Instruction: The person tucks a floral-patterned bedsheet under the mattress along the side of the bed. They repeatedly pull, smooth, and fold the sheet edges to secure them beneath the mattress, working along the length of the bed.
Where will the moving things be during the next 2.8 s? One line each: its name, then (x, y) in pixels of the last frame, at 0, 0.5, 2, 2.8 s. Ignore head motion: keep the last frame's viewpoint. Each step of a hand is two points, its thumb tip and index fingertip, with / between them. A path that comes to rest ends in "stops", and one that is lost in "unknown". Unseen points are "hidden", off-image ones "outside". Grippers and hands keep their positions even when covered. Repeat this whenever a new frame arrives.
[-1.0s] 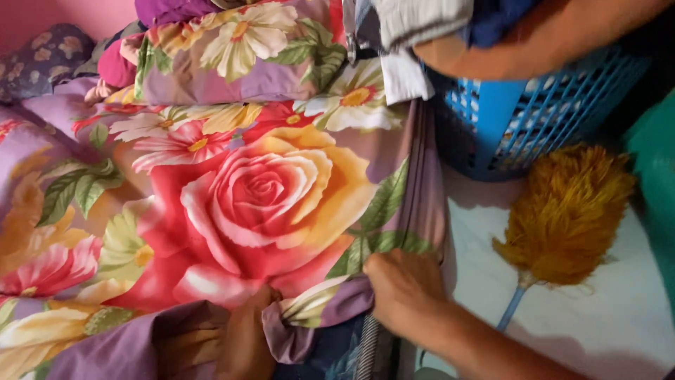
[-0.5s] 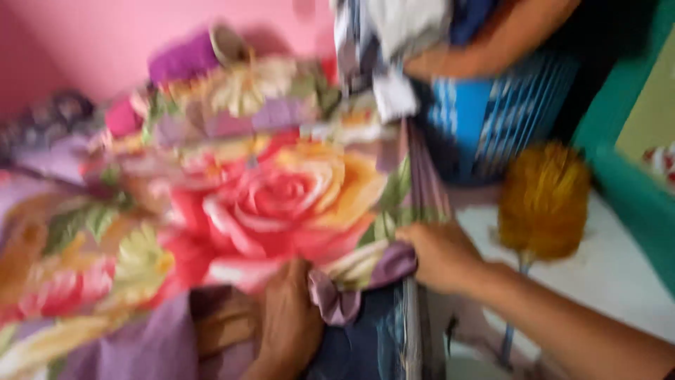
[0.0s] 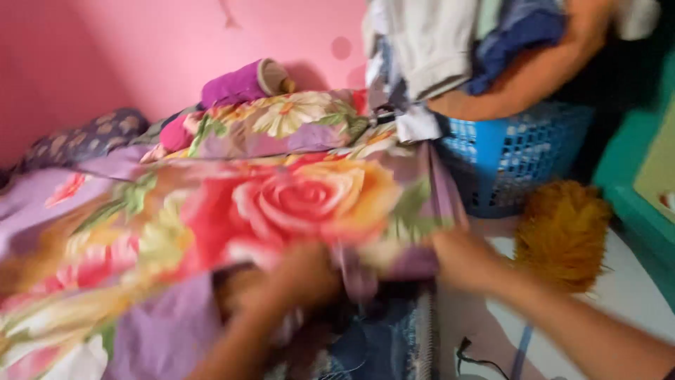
purple floral bedsheet: (232, 224) (246, 219) (225, 228) (234, 232)
left hand: (337, 265)/(329, 263) (347, 275)/(342, 279) (224, 308)/(222, 312) (288, 307)/(288, 302)
right hand: (425, 263)/(424, 258) (447, 282)/(427, 280) (346, 343)/(325, 268) (390, 310)/(381, 309)

